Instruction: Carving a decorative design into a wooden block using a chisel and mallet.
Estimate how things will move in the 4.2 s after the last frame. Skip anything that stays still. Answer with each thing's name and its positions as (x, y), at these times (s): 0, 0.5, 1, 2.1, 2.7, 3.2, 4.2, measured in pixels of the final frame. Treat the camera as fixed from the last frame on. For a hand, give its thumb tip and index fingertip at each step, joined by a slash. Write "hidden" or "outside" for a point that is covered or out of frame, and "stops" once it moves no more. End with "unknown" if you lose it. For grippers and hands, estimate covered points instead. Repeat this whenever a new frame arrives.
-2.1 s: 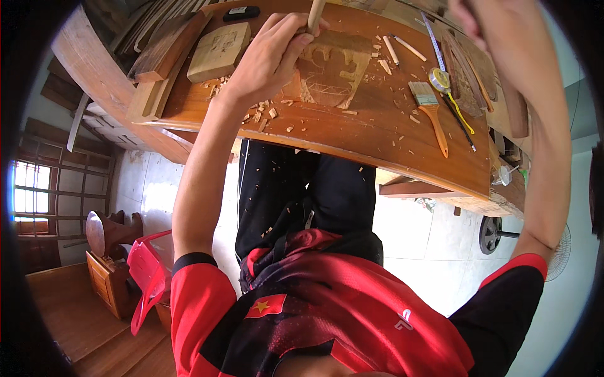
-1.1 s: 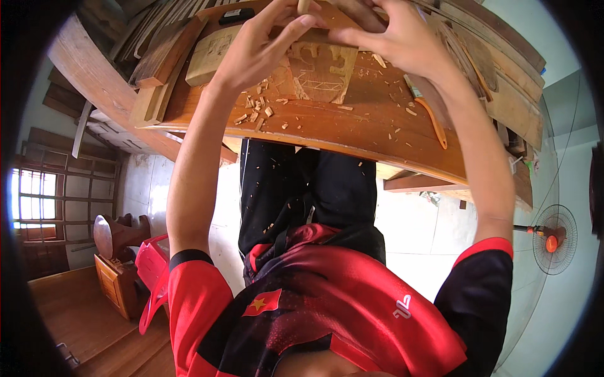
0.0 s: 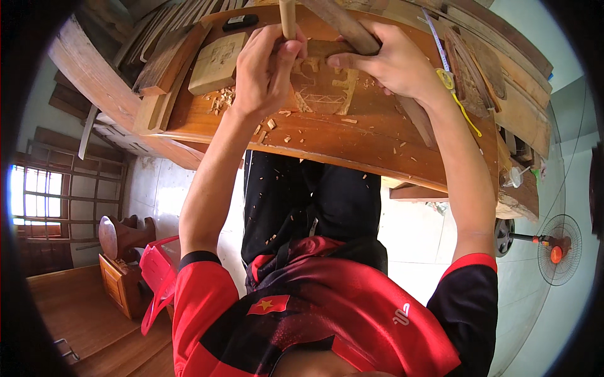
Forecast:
chisel with light wooden handle: (289, 24) (243, 52) (305, 87) (255, 24) (300, 34) (304, 41) (304, 48)
long dark wooden mallet stick: (379, 58) (378, 51) (345, 31) (352, 29) (355, 28) stops
left hand: (293, 41)/(298, 38) (249, 63)/(257, 63) (303, 76)/(295, 74) (245, 37)/(258, 35) (293, 21)/(299, 8) (297, 24)/(300, 6) (301, 24)/(300, 6)
right hand: (325, 64)/(351, 54) (331, 59)/(350, 47) (336, 63)/(345, 42) (340, 63)/(339, 28) (340, 60)/(340, 33) (341, 57)/(348, 36) (337, 59)/(347, 36)

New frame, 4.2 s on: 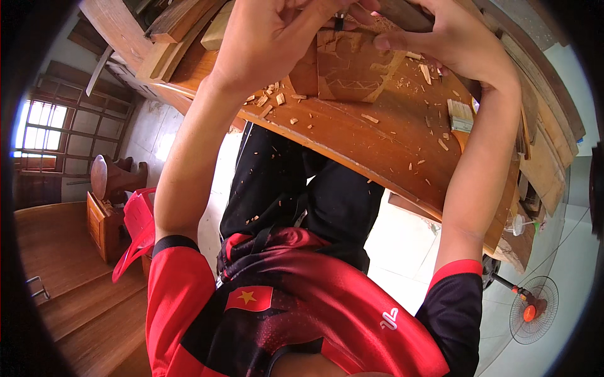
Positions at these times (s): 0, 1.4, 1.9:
chisel with light wooden handle: (339, 19) (335, 22) (328, 29)
long dark wooden mallet stick: (412, 17) (540, 42) hidden

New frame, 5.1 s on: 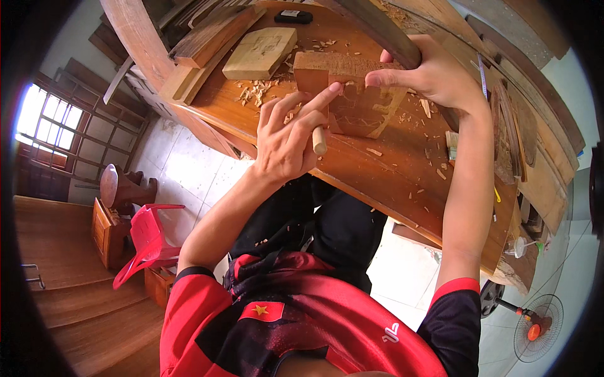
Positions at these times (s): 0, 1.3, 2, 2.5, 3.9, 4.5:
chisel with light wooden handle: (319, 138) (323, 34) (330, 38) (344, 44) (356, 41) (340, 39)
long dark wooden mallet stick: (401, 49) (403, 51) (403, 49) (406, 51) (431, 59) (483, 56)
left hand: (319, 127)/(321, 121) (324, 32)/(330, 17) (330, 38)/(338, 26) (337, 60)/(343, 46) (357, 45)/(352, 57) (341, 54)/(344, 45)
right hand: (364, 84)/(394, 78) (369, 82)/(390, 71) (368, 81)/(389, 71) (369, 80)/(388, 69) (407, 27)/(406, 26) (491, 62)/(484, 29)

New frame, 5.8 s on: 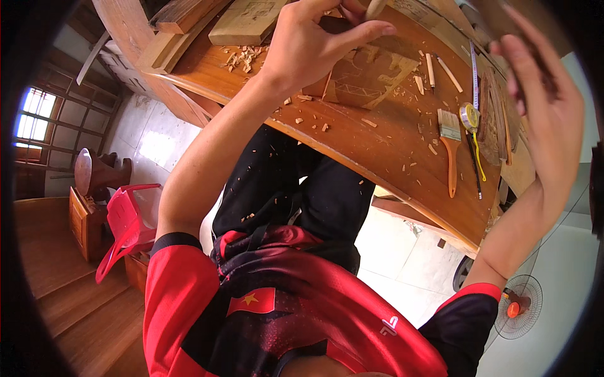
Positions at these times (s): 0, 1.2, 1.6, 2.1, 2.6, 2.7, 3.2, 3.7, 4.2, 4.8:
chisel with light wooden handle: (374, 11) (369, 15) (371, 14) (372, 13) (376, 10) (369, 4) (341, 35) (307, 113) (308, 34) (351, 4)
long dark wooden mallet stick: (514, 47) (512, 60) (508, 54) (512, 56) (489, 43) (450, 30) (410, 29) stops
left hand: (385, 30)/(361, 20) (384, 30)/(358, 26) (382, 33)/(358, 27) (382, 31)/(360, 27) (372, 33)/(358, 26) (375, 37)/(358, 25) (363, 53)/(353, 44) (339, 92)/(338, 75) (333, 44)/(333, 37) (353, 30)/(351, 16)
right hand: (524, 48)/(519, 22) (524, 46)/(515, 20) (536, 43)/(529, 19) (523, 45)/(521, 22) (456, 39)/(470, 27) (410, 46)/(427, 34) (381, 64)/(389, 45) (381, 60)/(393, 40) (382, 58)/(397, 40) (384, 55)/(390, 39)

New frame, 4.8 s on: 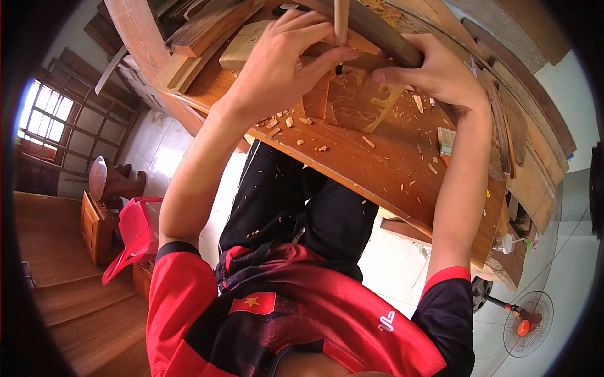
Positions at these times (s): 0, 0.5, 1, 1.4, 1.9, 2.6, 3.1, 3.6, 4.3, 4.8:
chisel with light wooden handle: (341, 30) (344, 32) (361, 34) (342, 38) (354, 42) (344, 44) (385, 33) (401, 44) (392, 38) (380, 31)
long dark wooden mallet stick: (398, 47) (493, 44) (484, 50) (456, 51) (454, 50) (461, 51) (480, 47) (492, 44) (519, 51) (471, 50)
left hand: (343, 55)/(342, 41) (349, 56)/(353, 47) (353, 58)/(360, 49) (338, 51)/(359, 52) (344, 62)/(346, 37) (342, 58)/(341, 37) (371, 59)/(364, 37) (378, 65)/(382, 47) (370, 63)/(375, 42) (365, 64)/(361, 46)
right hand: (375, 76)/(383, 61) (505, 73)/(507, 32) (492, 76)/(493, 28) (461, 61)/(459, 18) (457, 63)/(448, 22) (464, 64)/(456, 24) (477, 62)/(472, 24) (499, 81)/(501, 45) (513, 79)/(516, 40) (480, 72)/(476, 26)

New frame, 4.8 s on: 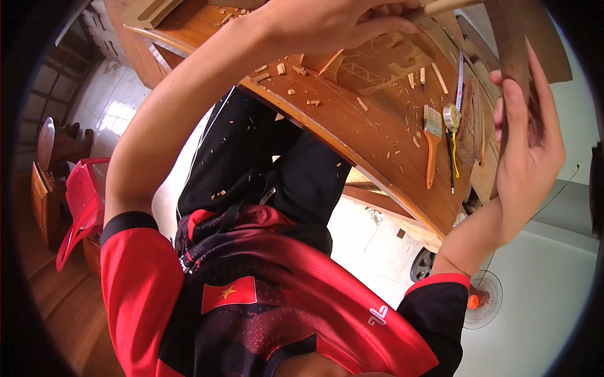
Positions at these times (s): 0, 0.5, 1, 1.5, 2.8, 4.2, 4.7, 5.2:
chisel with light wooden handle: (434, 9) (380, 4) (294, 27) outside outside (343, 38) (318, 21) (364, 19)
long dark wooden mallet stick: (514, 66) (476, 63) (444, 52) (451, 45) (439, 35) (502, 158) (414, 83) (426, 77)
carved wooden block with zigzag design: (370, 58) (370, 58) (370, 58) (375, 56) (377, 42) (443, 129) (362, 92) (359, 84)
left hand: (408, 31)/(404, 13) (374, 19)/(384, 7) (325, 35)/(327, 25) (389, 11)/outside (360, 14)/(340, 6) (359, 63)/(356, 63) (313, 26)/(319, 37) (366, 24)/(369, 20)
right hand: (518, 87)/(524, 52) (466, 54)/(473, 42) (411, 52)/(416, 42) (417, 49)/(423, 38) (415, 40)/(418, 39) (495, 141)/(491, 135) (397, 65)/(399, 79) (418, 63)/(403, 73)

